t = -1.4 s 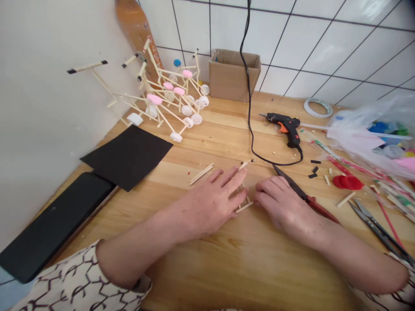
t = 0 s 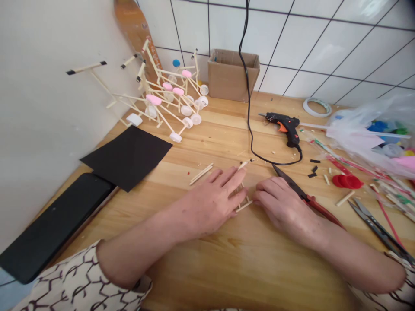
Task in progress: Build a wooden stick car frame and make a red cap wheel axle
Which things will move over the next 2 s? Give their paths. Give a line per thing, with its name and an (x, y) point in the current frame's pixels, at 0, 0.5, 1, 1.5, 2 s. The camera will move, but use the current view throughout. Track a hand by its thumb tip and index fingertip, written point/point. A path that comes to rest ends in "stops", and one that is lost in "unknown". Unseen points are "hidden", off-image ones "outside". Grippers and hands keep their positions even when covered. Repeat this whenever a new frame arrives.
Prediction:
right hand: (259, 198)/(253, 204) (258, 198)/(253, 204) (257, 199)/(253, 201) (280, 190)/(274, 192) (309, 164)/(307, 163)

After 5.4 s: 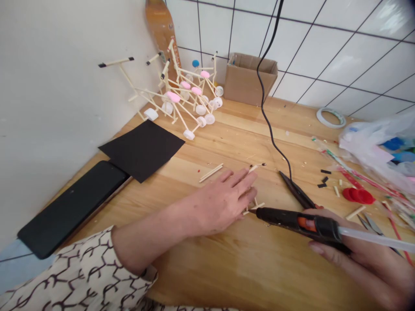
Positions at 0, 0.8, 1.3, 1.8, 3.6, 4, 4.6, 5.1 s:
black hot glue gun: (310, 226) hidden hidden (376, 153) hidden hidden (288, 118) (288, 118)

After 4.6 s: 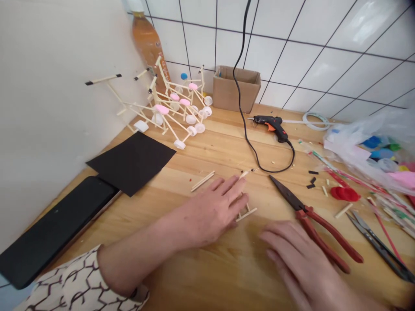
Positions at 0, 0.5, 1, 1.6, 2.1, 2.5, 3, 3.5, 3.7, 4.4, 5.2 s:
left hand: (238, 219)/(246, 199) (239, 219)/(248, 200) (238, 218)/(248, 200) (230, 210)/(248, 197) (222, 208)/(249, 197) (222, 209)/(249, 197) (232, 201)/(244, 181) (233, 203)/(246, 182) (233, 203)/(246, 183) (231, 203)/(247, 184) (230, 185)/(231, 176)
right hand: (278, 249)/(260, 238) (262, 239)/(246, 227) (263, 238)/(246, 224) (261, 238)/(245, 223) (260, 238)/(244, 223) (260, 238)/(246, 223) (260, 239)/(244, 223) (260, 238)/(245, 223) (260, 239)/(245, 223) (260, 238)/(245, 223) (264, 248)/(247, 238)

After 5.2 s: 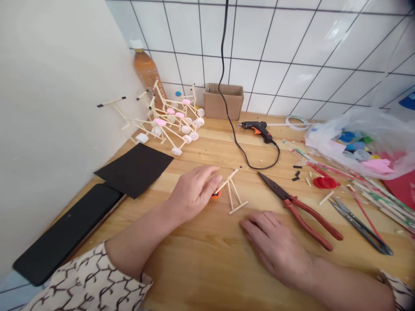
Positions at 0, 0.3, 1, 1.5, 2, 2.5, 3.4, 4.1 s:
left hand: (219, 178)/(222, 172) (226, 183)/(229, 177) (228, 188)/(232, 180) (228, 188)/(232, 180) (229, 189)/(232, 180) (230, 189)/(232, 181) (202, 181)/(197, 183) (198, 182)/(197, 187)
right hand: (255, 234)/(240, 228) (254, 229)/(239, 220) (252, 227)/(237, 216) (251, 227)/(238, 215) (251, 227)/(238, 216) (250, 227)/(238, 216) (260, 238)/(250, 235) (265, 238)/(253, 239)

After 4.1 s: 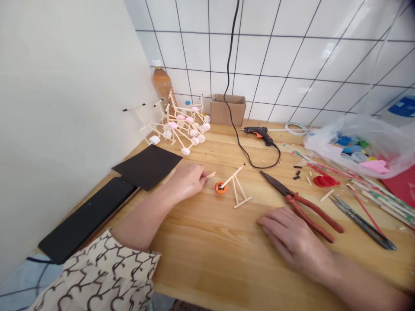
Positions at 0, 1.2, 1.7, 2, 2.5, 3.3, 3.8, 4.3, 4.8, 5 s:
pair of wooden sticks: (206, 178) (266, 223) (264, 234) (263, 234) (263, 227) (263, 228) (263, 229) (262, 229) (257, 233) (257, 233)
left hand: (205, 178)/(203, 183) (262, 225)/(263, 231) (260, 236)/(256, 242) (257, 237)/(254, 242) (255, 238)/(255, 239) (255, 238)/(256, 235) (259, 235)/(258, 234) (259, 238)/(258, 237) (245, 196)/(248, 196) (233, 178)/(234, 178)
right hand: (268, 228)/(257, 230) (268, 225)/(265, 230) (268, 232)/(267, 242) (269, 229)/(265, 238) (267, 227)/(259, 230) (267, 224)/(259, 229) (268, 220)/(259, 226) (270, 220)/(260, 222) stops

